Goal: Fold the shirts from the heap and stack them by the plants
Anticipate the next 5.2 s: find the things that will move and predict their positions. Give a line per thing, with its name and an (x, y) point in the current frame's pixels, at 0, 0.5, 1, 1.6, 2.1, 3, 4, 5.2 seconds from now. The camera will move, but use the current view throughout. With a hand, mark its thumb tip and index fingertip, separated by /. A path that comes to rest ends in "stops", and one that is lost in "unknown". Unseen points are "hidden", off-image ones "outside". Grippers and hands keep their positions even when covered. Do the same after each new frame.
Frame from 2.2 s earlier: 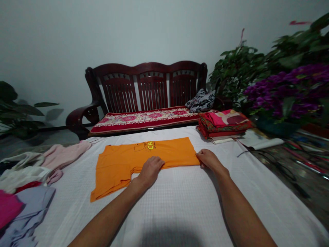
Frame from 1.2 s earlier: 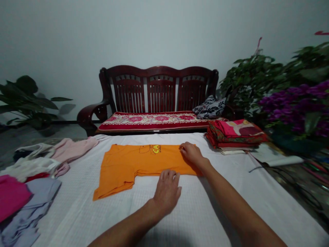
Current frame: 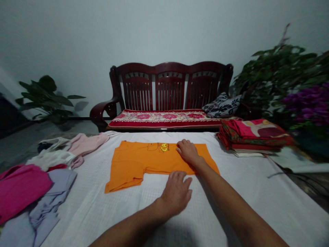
left hand: (191, 191)/(192, 180) (177, 192)/(184, 191) (114, 183)/(120, 176) (109, 177)/(113, 177) (113, 169)/(117, 163) (115, 167)/(120, 166) (118, 153)/(116, 159) (124, 141)/(125, 142)
right hand: (177, 148)/(179, 146) (173, 159)/(171, 152) (158, 174)/(156, 163) (154, 181)/(150, 167) (155, 177)/(153, 174) (153, 173)/(150, 171) unknown

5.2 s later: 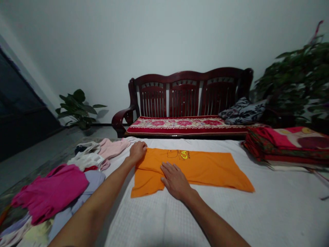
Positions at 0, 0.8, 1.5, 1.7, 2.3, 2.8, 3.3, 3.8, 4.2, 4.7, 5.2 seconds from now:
left hand: (145, 147)/(145, 148) (146, 146)/(146, 145) (149, 156)/(149, 149) (136, 152)/(138, 149) (133, 173)/(139, 173) (135, 175)/(140, 176) unknown
right hand: (162, 178)/(160, 167) (162, 178)/(160, 167) (162, 178)/(160, 167) (165, 176)/(162, 168) (161, 187)/(163, 188) (166, 182)/(164, 184) (165, 183)/(164, 187) (175, 164)/(173, 167) (169, 170)/(170, 161) (167, 172)/(164, 167) (165, 175)/(163, 170)

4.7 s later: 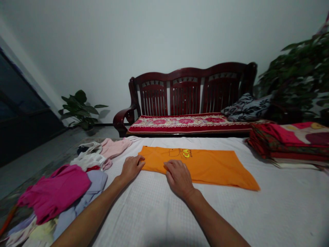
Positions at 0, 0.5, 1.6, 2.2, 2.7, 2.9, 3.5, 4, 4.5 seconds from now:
left hand: (143, 162)/(144, 160) (156, 158)/(158, 156) (175, 181)/(176, 180) (171, 178)/(174, 178) (173, 179)/(175, 178) (173, 179)/(174, 179) (178, 183)/(183, 181) (178, 183)/(182, 182) (178, 183)/(181, 183)
right hand: (169, 171)/(165, 166) (166, 174)/(165, 169) (210, 182)/(204, 180) (181, 178)/(181, 180) (180, 179)/(181, 180) (184, 181)/(184, 182) (246, 188)/(237, 180) (258, 187)/(246, 182) (261, 188)/(248, 185)

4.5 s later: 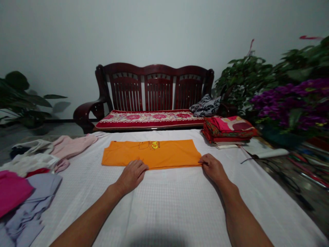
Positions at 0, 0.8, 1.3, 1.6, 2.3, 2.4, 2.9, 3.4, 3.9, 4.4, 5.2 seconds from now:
orange T-shirt: (154, 154) (154, 154) (154, 154) (154, 154) (154, 154) (154, 154) (154, 154) (154, 154) (154, 154) (151, 154) (141, 153)
left hand: (144, 171)/(147, 171) (144, 171)/(147, 171) (151, 163)/(149, 167) (163, 156)/(165, 153) (166, 163)/(162, 151) (166, 163)/(161, 151) (167, 163)/(162, 150) (158, 164)/(158, 155) (149, 163)/(146, 153) stops
right hand: (205, 164)/(198, 163) (181, 157)/(181, 149) (187, 154)/(186, 148) (171, 152)/(172, 145) (175, 154)/(179, 146) (169, 155)/(176, 146) (175, 152)/(181, 144) (188, 151)/(192, 146) (191, 152)/(197, 152) (184, 147)/(182, 145) (154, 149)/(154, 148)

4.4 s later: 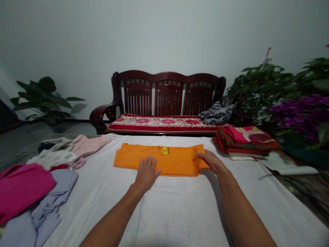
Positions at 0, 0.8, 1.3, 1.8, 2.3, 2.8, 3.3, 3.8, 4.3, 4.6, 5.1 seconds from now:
orange T-shirt: (162, 160) (151, 157) (150, 157) (150, 157) (149, 157) (150, 157) (150, 157) (151, 158) (155, 157) (157, 157) (162, 158)
left hand: (159, 169)/(156, 159) (158, 168)/(157, 159) (156, 169)/(162, 164) (156, 170)/(159, 169) (154, 168)/(159, 169) (169, 155)/(168, 147) (162, 151)/(162, 144) (121, 153)/(117, 151) unknown
right hand: (195, 155)/(193, 153) (164, 154)/(164, 153) (175, 162)/(170, 158) (179, 172)/(172, 171) (179, 163)/(174, 163) (173, 154)/(171, 147) (171, 156)/(173, 149) (159, 167)/(160, 157) (160, 167)/(160, 157) (153, 174)/(150, 162) (158, 167)/(157, 169)

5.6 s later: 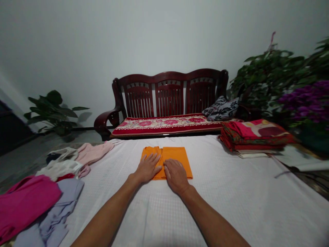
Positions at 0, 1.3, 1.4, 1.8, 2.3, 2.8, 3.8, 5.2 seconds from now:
orange T-shirt: (166, 161) (163, 162) (164, 162) (172, 161) (175, 162) (177, 159) (178, 164) hidden
left hand: (160, 166)/(160, 157) (148, 161)/(146, 159) (148, 159)/(148, 156) (159, 154)/(158, 145) (169, 164)/(174, 159) (187, 179)/(186, 166) (177, 154)/(174, 151) (167, 166)/(168, 163)
right hand: (165, 166)/(163, 164) (165, 170)/(163, 164) (165, 170)/(163, 164) (170, 169)/(164, 165) (180, 157)/(182, 149) (189, 153)/(187, 146) (179, 154)/(179, 146) unknown

